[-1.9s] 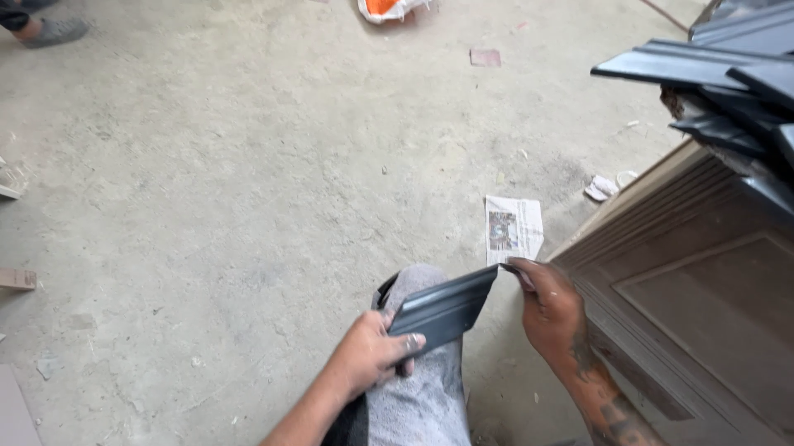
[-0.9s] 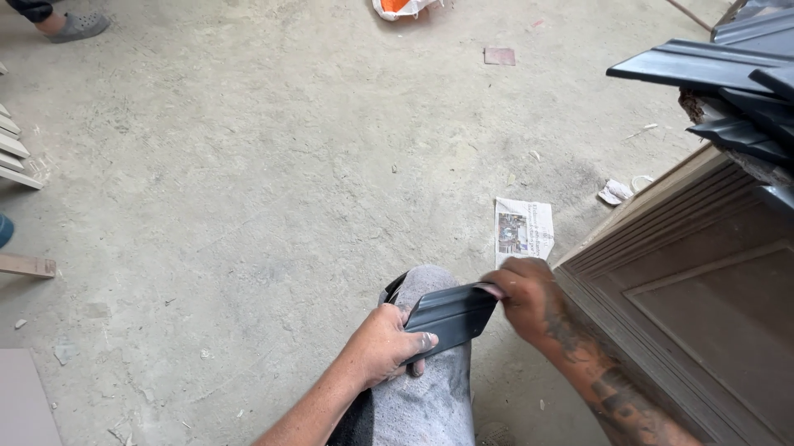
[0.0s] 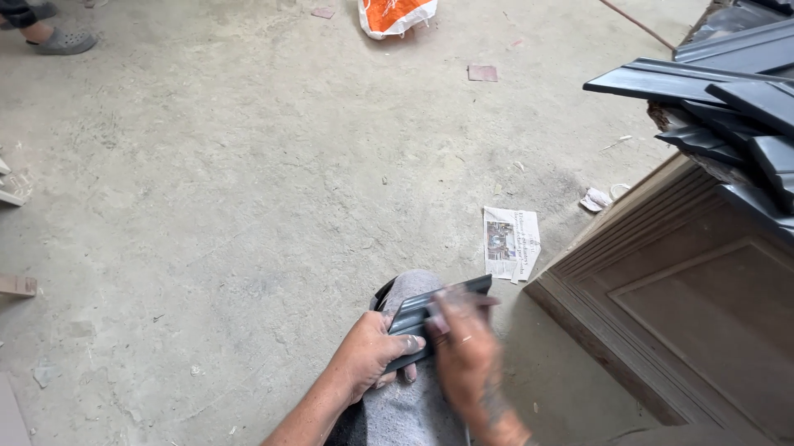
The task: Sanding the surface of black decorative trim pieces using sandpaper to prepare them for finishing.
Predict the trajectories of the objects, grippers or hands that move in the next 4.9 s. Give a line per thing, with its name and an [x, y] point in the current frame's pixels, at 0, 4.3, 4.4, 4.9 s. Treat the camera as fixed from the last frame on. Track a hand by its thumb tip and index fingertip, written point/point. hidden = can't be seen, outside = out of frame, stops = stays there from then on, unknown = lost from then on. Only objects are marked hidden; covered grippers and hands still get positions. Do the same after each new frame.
long black trim piece: hidden [406, 319] [397, 316] [365, 328]
pink sandpaper sheet: [452, 310] hidden [607, 408] [459, 332]
left hand: [419, 344]/[417, 344] [332, 296]/[347, 312] [325, 304]/[339, 313] [292, 320]/[304, 337]

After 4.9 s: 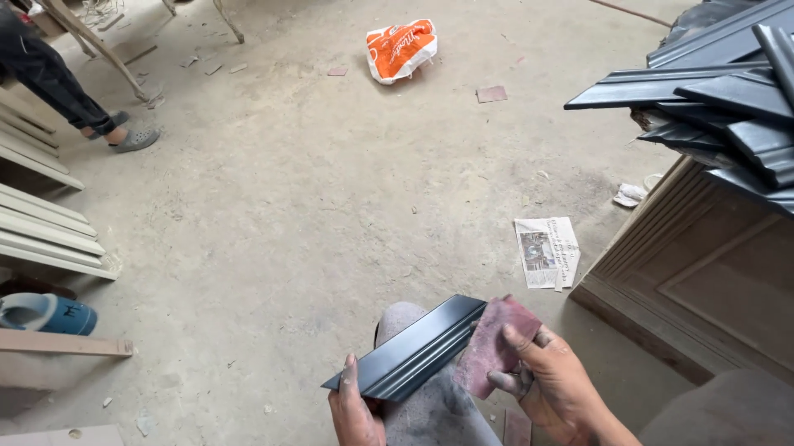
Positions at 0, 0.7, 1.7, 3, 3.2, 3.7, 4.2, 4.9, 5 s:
long black trim piece: [412, 351] [436, 341] [438, 357] [440, 353] [442, 350] [434, 352] [446, 344] stops
pink sandpaper sheet: [496, 344] [420, 362] [471, 314] [500, 313] [495, 325] [473, 336] [452, 349] [497, 332] [457, 340]
left hand: [350, 351]/[362, 365] [372, 356]/[394, 373] [401, 367]/[403, 400] [398, 363]/[401, 407] [374, 361]/[405, 371] [374, 353]/[404, 369] [390, 348]/[404, 382] [394, 333]/[396, 383] [399, 335]/[403, 386]
right hand: [509, 325]/[496, 317] [418, 401]/[402, 369] [454, 337]/[438, 325] [478, 329]/[467, 311] [465, 350]/[456, 324] [444, 365]/[434, 336] [436, 380]/[424, 353] [463, 344]/[457, 321] [438, 358]/[430, 331]

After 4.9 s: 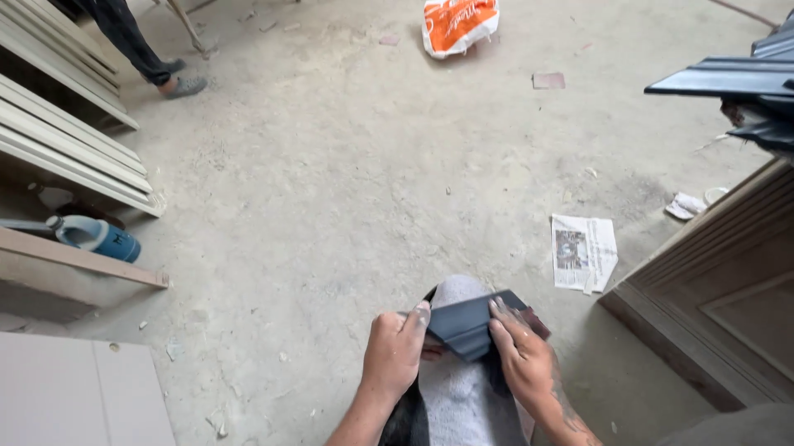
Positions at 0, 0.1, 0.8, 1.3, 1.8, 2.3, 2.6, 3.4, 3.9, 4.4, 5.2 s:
long black trim piece: [471, 323] [470, 326] [470, 332] [465, 325] [463, 350] [425, 397] [428, 388] [438, 384] [442, 381] [425, 387] [432, 336]
pink sandpaper sheet: [526, 322] [485, 323] [506, 320] [564, 324] [526, 420] [489, 361] [490, 358] [500, 334] [530, 316] [532, 327] [516, 321]
left hand: [423, 305]/[419, 352] [428, 308]/[425, 357] [423, 309]/[424, 357] [387, 284]/[415, 309] [465, 330]/[446, 307] [458, 354]/[451, 359] [455, 359]/[446, 365] [462, 355]/[456, 362] [464, 354]/[452, 361] [420, 373]/[408, 368] [363, 316]/[374, 358]
right hand: [489, 328]/[485, 306] [463, 336]/[458, 310] [482, 331]/[475, 308] [530, 321]/[525, 305] [528, 439]/[514, 388] [476, 378]/[465, 351] [476, 372]/[467, 340] [489, 350]/[477, 325] [510, 333]/[500, 307] [512, 341]/[505, 313] [500, 322]/[503, 310]

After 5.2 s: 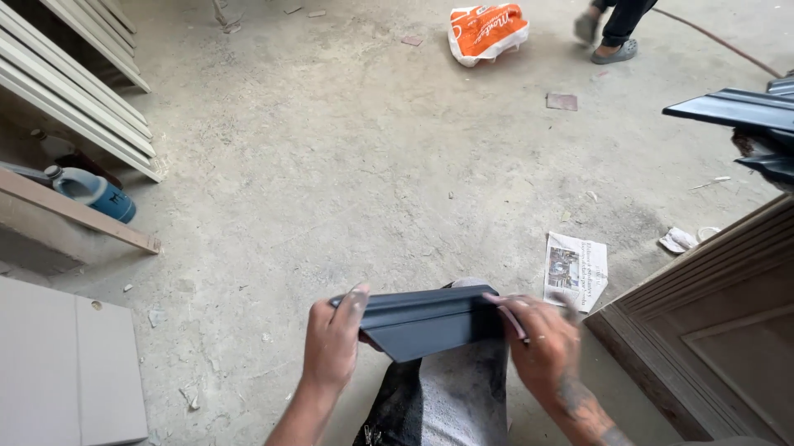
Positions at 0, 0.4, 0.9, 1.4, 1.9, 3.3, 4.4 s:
long black trim piece: [428, 320] [460, 323] [450, 313] [434, 320] [430, 306] [423, 328] [424, 326]
pink sandpaper sheet: [511, 317] [525, 318] [565, 319] [512, 321] [426, 343] [497, 331] [474, 341]
left hand: [363, 292]/[369, 334] [413, 283]/[382, 324] [399, 275]/[385, 318] [378, 277]/[385, 321] [408, 287]/[384, 334] [373, 295]/[376, 341] [376, 290]/[387, 329]
right hand: [495, 316]/[500, 305] [522, 318]/[510, 310] [550, 313]/[551, 311] [502, 317]/[499, 312] [418, 327]/[419, 319] [489, 325]/[487, 317] [465, 326]/[471, 319]

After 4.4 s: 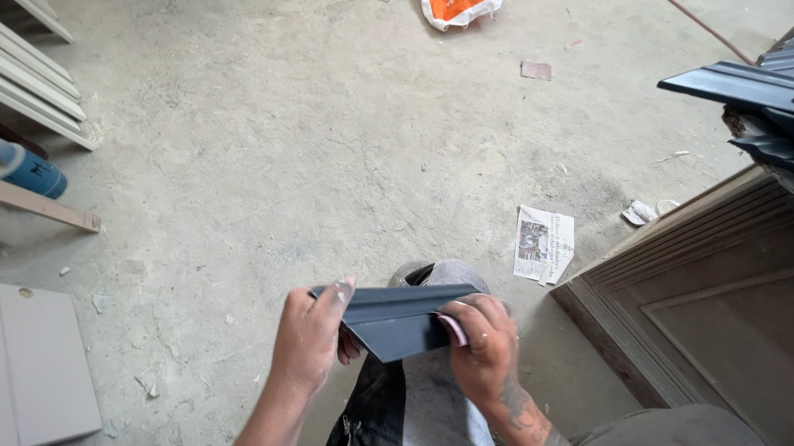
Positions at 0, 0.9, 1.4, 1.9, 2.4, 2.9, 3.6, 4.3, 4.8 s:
long black trim piece: [403, 318] [411, 326] [407, 330] [405, 329] [411, 337] [408, 334] [409, 335] [429, 331] [425, 337]
pink sandpaper sheet: [454, 328] [506, 316] [487, 305] [473, 306] [460, 314] [449, 316] [472, 311] [426, 331] [459, 320]
left hand: [350, 281]/[363, 323] [352, 286]/[369, 331] [342, 287]/[366, 348] [350, 297]/[370, 343] [355, 304]/[373, 350] [349, 307]/[371, 349] [352, 295]/[374, 330] [368, 292]/[399, 346] [370, 302]/[392, 355]
right hand: [445, 313]/[451, 305] [491, 313]/[497, 295] [476, 316]/[471, 298] [469, 322]/[455, 303] [453, 331]/[438, 316] [454, 334]/[436, 319] [466, 323]/[457, 304] [428, 349]/[413, 330] [455, 348]/[440, 321]

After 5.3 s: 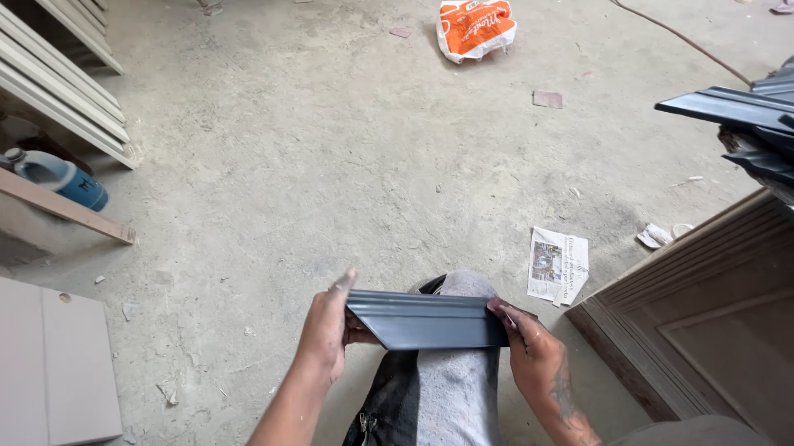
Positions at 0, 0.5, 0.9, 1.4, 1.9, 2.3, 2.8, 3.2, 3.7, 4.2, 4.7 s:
long black trim piece: [428, 321] [434, 303] [453, 353] [453, 360] [455, 351] [459, 355] [458, 350] [463, 362] [452, 349] [452, 348] [448, 362]
pink sandpaper sheet: [509, 315] [512, 344] [560, 338] [473, 284] [461, 252] [466, 258] [526, 393] [498, 304] [496, 323] [494, 343] [495, 394]
left hand: [349, 274]/[377, 297] [421, 301]/[419, 319] [456, 313]/[461, 311] [454, 310]/[453, 317] [453, 310]/[429, 336] [454, 308]/[447, 330] [454, 294]/[464, 295] [464, 294]/[455, 282] [449, 287]/[451, 292] [450, 286]/[445, 282] [440, 284]/[435, 298]
right hand: [508, 332]/[502, 309] [505, 355]/[516, 328] [555, 356]/[557, 320] [457, 281]/[464, 291] [450, 255]/[462, 268] [452, 260]/[463, 273] [493, 388]/[499, 392] [478, 297]/[485, 308] unknown

